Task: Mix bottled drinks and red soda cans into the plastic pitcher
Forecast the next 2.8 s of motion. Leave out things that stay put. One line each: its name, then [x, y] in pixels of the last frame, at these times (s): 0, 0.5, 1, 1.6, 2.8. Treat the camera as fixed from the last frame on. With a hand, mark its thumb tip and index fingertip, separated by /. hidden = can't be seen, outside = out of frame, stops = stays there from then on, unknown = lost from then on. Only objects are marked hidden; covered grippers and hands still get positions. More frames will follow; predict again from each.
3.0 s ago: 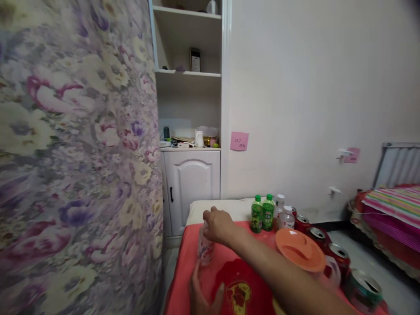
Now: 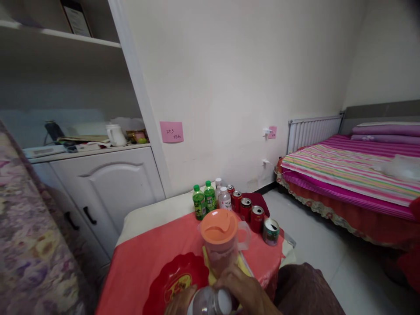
clear plastic bottle with white label: hidden hidden [179, 301] [175, 287] [182, 283]
white bottle cap: [224, 302] [257, 273] [255, 260] [255, 263] [251, 262]
right hand: outside/[212, 293] [254, 279]/[252, 271] [256, 266]/[254, 255] [259, 270]/[254, 254] [246, 236]/[245, 239]

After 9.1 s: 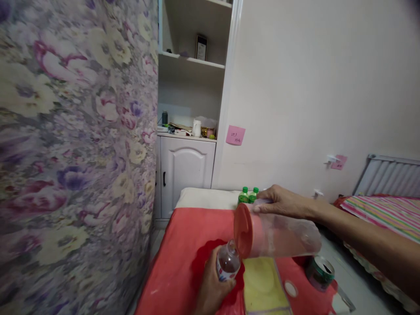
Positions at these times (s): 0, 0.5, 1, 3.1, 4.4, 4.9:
clear plastic bottle with white label: [227, 265] [223, 261] [222, 258] [231, 268] [230, 280] hidden
white bottle cap: [291, 289] [291, 289] [291, 289] [255, 288] [240, 259] [240, 261]
plastic pitcher with orange lid: [276, 234] [267, 240] [269, 239] [274, 239] stops
left hand: [231, 282]/[226, 248] [228, 278]/[222, 245] [228, 272]/[219, 245] [240, 283]/[229, 250] [232, 303]/[229, 257] unknown
right hand: [253, 211]/[269, 213] [266, 210]/[275, 219] [291, 223]/[295, 238] [254, 306]/[247, 279] [243, 273]/[223, 255] [243, 268]/[224, 266]

